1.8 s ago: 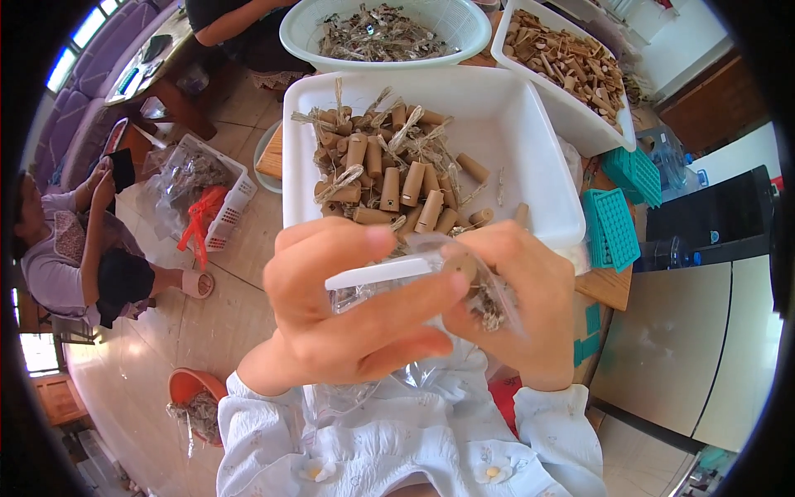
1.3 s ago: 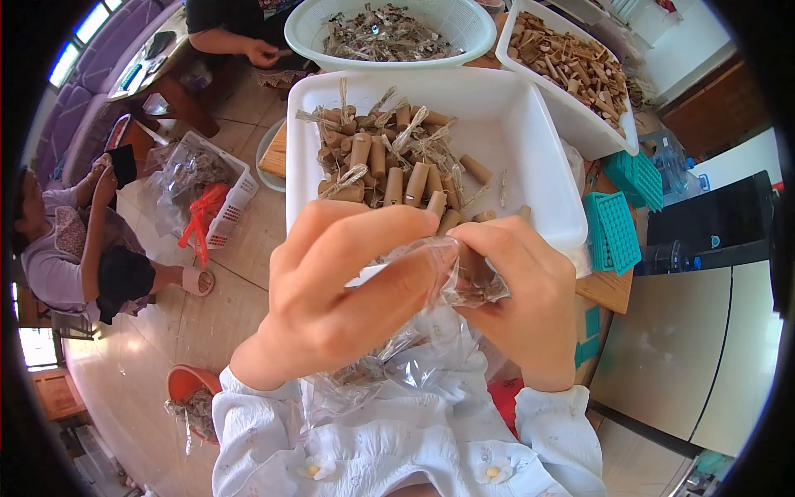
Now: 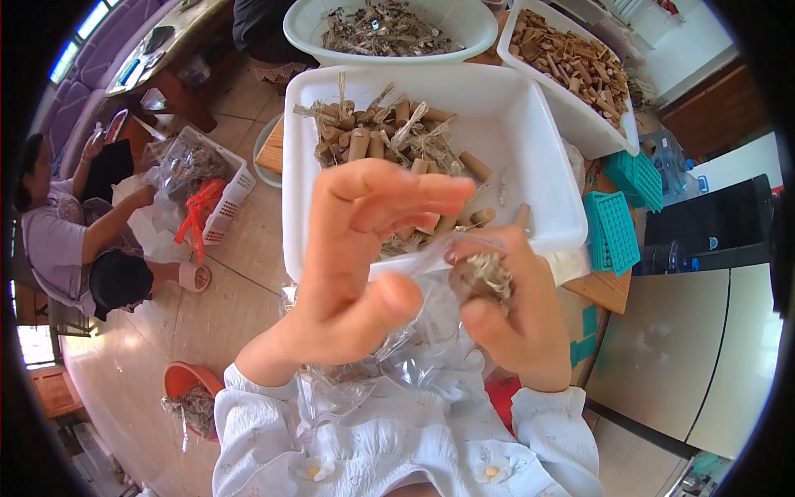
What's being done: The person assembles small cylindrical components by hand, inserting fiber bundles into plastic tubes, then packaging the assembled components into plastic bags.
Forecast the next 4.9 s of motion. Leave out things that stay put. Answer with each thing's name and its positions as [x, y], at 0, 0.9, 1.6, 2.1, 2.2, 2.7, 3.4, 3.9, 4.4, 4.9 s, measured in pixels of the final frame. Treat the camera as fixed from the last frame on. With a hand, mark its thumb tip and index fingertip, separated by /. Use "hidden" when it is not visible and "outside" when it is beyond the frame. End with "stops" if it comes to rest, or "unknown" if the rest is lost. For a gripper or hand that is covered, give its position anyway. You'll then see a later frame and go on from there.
cork-shaped piece with wire bundle: [470, 276] [464, 252] [468, 258] [471, 263] [457, 267] [429, 302] [512, 334] hidden hidden hidden
small clear plastic bag: [472, 267] [474, 256] [462, 244] [484, 266] [468, 267] [439, 306] [509, 332] hidden hidden hidden
large clear bag of packaged pieces: [379, 354] [379, 354] [379, 354] [379, 354] [379, 354] [379, 354] [379, 354] [344, 340] [391, 328] [391, 328]
left hand: [430, 333]/[422, 180] [422, 240]/[449, 225] [416, 245]/[445, 221] [283, 175]/[297, 168] [341, 238]/[363, 241] [402, 286]/[395, 283] [368, 396]/[347, 358] [296, 315]/[280, 319] [210, 258]/[216, 271] [235, 242]/[232, 241]
right hand: [448, 322]/[453, 253] [437, 298]/[446, 214] [444, 264]/[441, 235] [494, 252]/[477, 229] [499, 248]/[471, 232] [485, 303]/[450, 292] [503, 316]/[568, 333] [364, 381]/[353, 374] [578, 273]/[582, 266] [561, 238]/[571, 227]

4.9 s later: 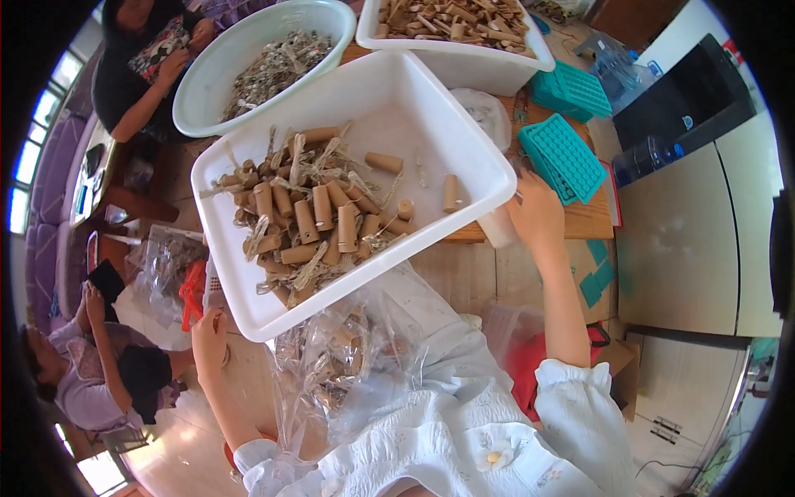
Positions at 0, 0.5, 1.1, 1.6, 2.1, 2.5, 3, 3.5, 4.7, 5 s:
cork-shaped piece with wire bundle: [405, 210] [405, 210] [405, 210] [405, 210] [405, 210] [405, 210] [405, 210] [404, 180] [382, 191] [371, 197]
small clear plastic bag: hidden hidden [532, 188] [554, 185] [593, 175] [558, 199] [237, 222] [225, 296] [273, 298] [339, 306]
left hand: [221, 317]/[219, 317] [206, 309]/[204, 306] [179, 309]/[179, 305] [493, 364]/[510, 319] [511, 252]/[502, 209] [546, 239]/[560, 227] [233, 305]/[276, 256] [233, 305]/[259, 298] [260, 305]/[257, 287] [338, 306]/[338, 292]
right hand: [509, 190]/[516, 173] [510, 185]/[512, 180] [550, 167]/[545, 158] [568, 178]/[559, 169] [603, 187]/[594, 176] [549, 234]/[548, 219] [436, 194]/[415, 163] [403, 193]/[402, 184] [374, 299]/[358, 270] [367, 237]/[348, 197]

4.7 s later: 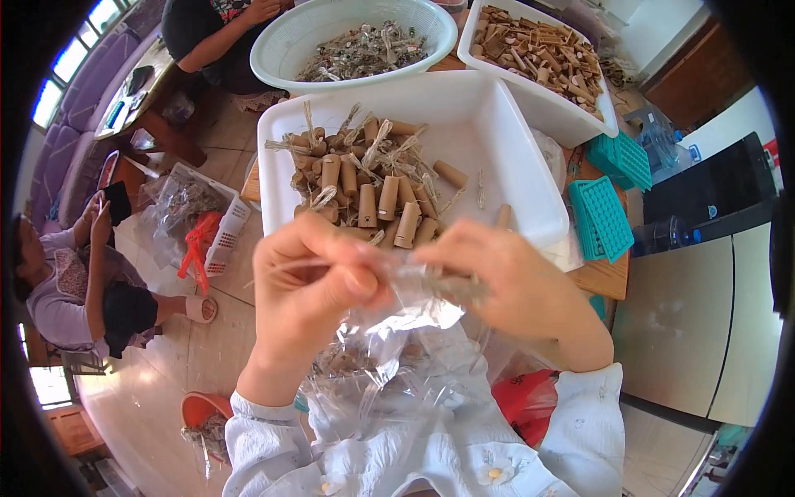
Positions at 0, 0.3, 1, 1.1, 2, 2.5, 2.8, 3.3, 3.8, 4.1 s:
cork-shaped piece with wire bundle: [487, 202] [493, 204] [497, 204] [482, 219] [552, 226] [456, 258] [444, 267] [421, 269] [436, 284] [422, 267]
small clear plastic bag: [366, 271] [413, 296] [400, 272] [385, 265] [412, 234] [405, 271] [407, 274] [414, 273] [438, 264] [430, 258]
left hand: [352, 274]/[348, 255] [415, 295]/[411, 282] [412, 284]/[412, 267] [399, 272]/[398, 256] [398, 258]/[391, 233] [418, 291]/[413, 252] [426, 294]/[423, 251] [434, 297]/[426, 243] [428, 291]/[425, 237] [437, 290]/[426, 219]
right hand: [435, 298]/[427, 267] [470, 238]/[466, 197] [510, 234]/[510, 193] [496, 244]/[489, 197] [560, 252]/[567, 210] [466, 274]/[477, 242] [455, 278]/[461, 250] [429, 280]/[438, 244] [424, 318]/[414, 267] [446, 274]/[445, 220]

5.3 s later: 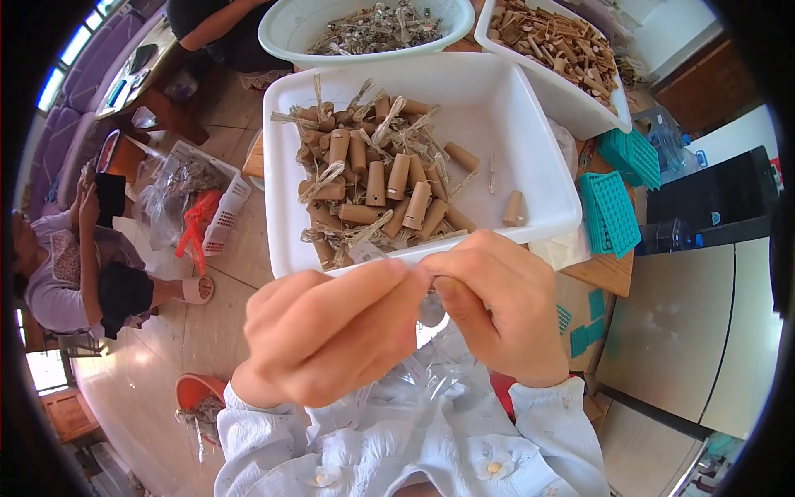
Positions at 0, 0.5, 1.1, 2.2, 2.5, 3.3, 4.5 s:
cork-shaped piece with wire bundle: [430, 306] [426, 291] [421, 274] [490, 296] [447, 384] [388, 451] hidden
small clear plastic bag: [425, 292] [402, 298] [432, 278] [492, 291] [444, 384] [393, 451] hidden
large clear bag of packaged pieces: [397, 379] [397, 379] [397, 379] [397, 379] [379, 333] [354, 352] [361, 353]
left hand: [385, 292]/[397, 277] [283, 166]/[280, 157] [407, 294]/[387, 266] [398, 369]/[357, 334] [383, 381]/[366, 365] [331, 484]/[329, 484] [318, 472]/[315, 473]
right hand: [437, 285]/[439, 267] [416, 304]/[417, 293] [469, 260]/[459, 259] [478, 275]/[541, 289] [420, 394]/[469, 401] [423, 457]/[405, 468] [545, 346]/[542, 343]

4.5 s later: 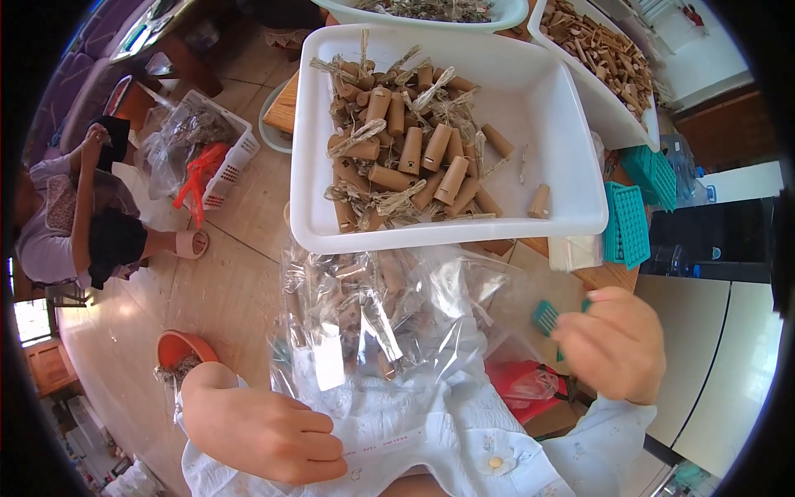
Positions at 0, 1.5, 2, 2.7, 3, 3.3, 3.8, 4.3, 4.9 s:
small clear plastic bag: hidden hidden hidden hidden hidden hidden [594, 236] [477, 279] [442, 326]
large clear bag of packaged pieces: [373, 329] [407, 328] stops
left hand: [313, 457]/[312, 459] [231, 289]/[262, 280] [364, 212]/[370, 213] [359, 200]/[350, 200] [364, 185]/[351, 186] [293, 210]/[283, 209] [242, 203]/[229, 206] [425, 360]/[432, 279] [425, 317]/[445, 307]
right hand: [569, 343]/[570, 339] [516, 325]/[519, 314] [585, 305]/[581, 294] [643, 325]/[649, 306] [565, 261]/[584, 237] [573, 258]/[586, 238] [606, 259]/[607, 240] [509, 320]/[499, 312] [465, 199]/[459, 183]

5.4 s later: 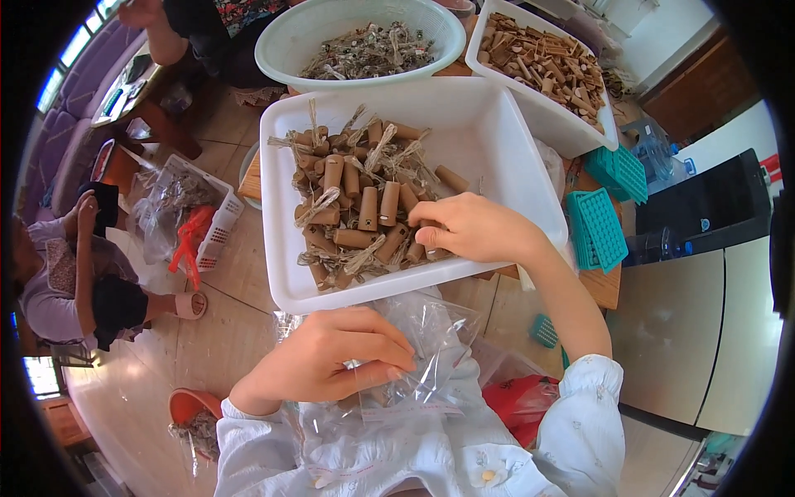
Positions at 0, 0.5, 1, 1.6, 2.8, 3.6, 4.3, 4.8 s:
cork-shaped piece with wire bundle: [430, 236] [508, 219] [462, 286] [440, 275] [487, 287] [480, 280] [405, 310] [392, 307]
small clear plastic bag: [407, 375] [395, 371] [393, 363] [391, 359] [405, 303] [410, 304] [396, 313] [396, 296]
left hand: [395, 372]/[404, 364] [398, 352]/[413, 342] [394, 338]/[411, 330] [388, 344]/[411, 319] [388, 333]/[387, 296] [396, 337]/[397, 296] [404, 337]/[402, 284] [403, 334]/[396, 266]
right hand: [426, 233]/[426, 227] [505, 199]/[481, 193] [452, 319]/[452, 257] [449, 291]/[441, 257] [481, 305]/[526, 274] [485, 303]/[519, 262] [422, 324]/[419, 294] [408, 341]/[408, 282]

